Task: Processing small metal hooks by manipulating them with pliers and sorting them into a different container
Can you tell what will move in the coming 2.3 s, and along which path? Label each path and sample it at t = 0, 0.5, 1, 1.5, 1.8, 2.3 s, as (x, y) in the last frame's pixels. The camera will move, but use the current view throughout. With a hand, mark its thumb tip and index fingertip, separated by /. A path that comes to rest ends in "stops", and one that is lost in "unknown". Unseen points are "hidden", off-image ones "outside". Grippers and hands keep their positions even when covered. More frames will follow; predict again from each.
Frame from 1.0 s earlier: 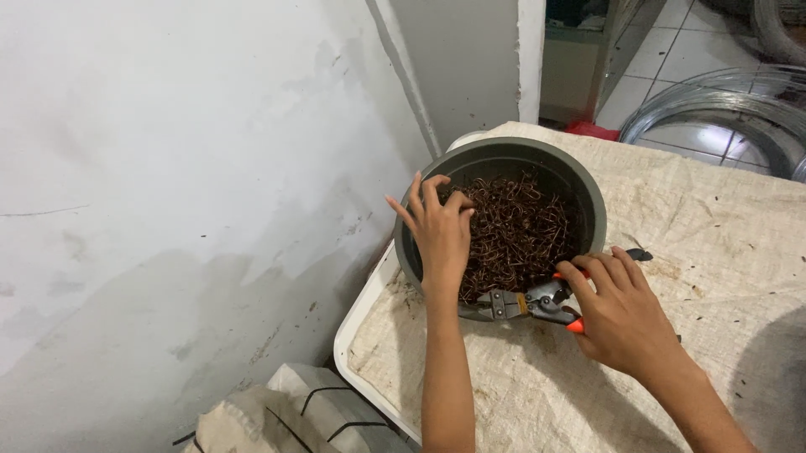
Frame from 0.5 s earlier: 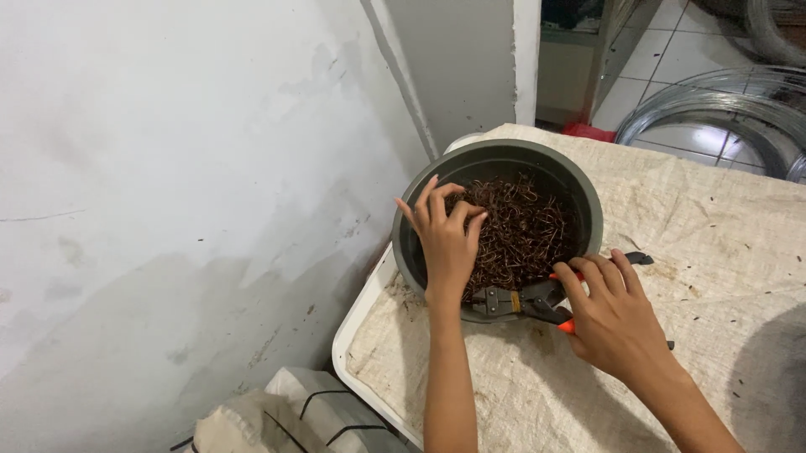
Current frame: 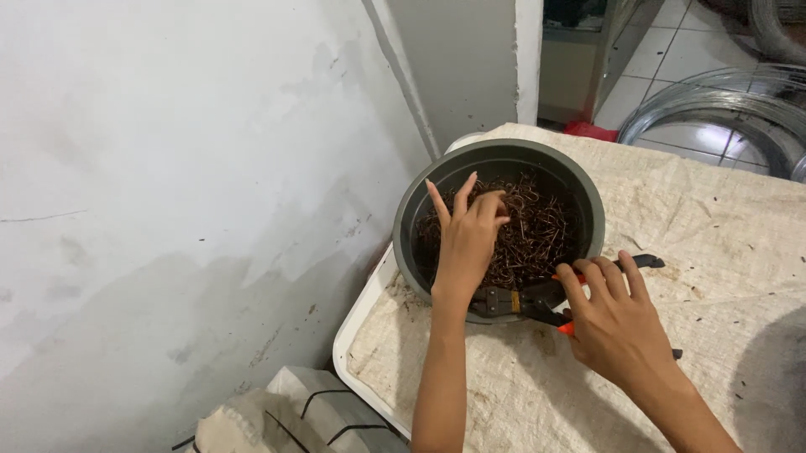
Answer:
orange and black cutting pliers: (548, 301) (623, 354) (604, 341) stops
left hand: (506, 220)/(500, 212) (512, 227)/(505, 226) (506, 234)/(497, 231) (507, 235)/(494, 237) (500, 232)/(486, 233) (502, 236)/(490, 238)
right hand: (580, 317)/(562, 268) (650, 374)/(619, 322) (596, 338)/(614, 294) (510, 231)/(505, 215) (520, 221)/(519, 214) (525, 215)/(522, 209)

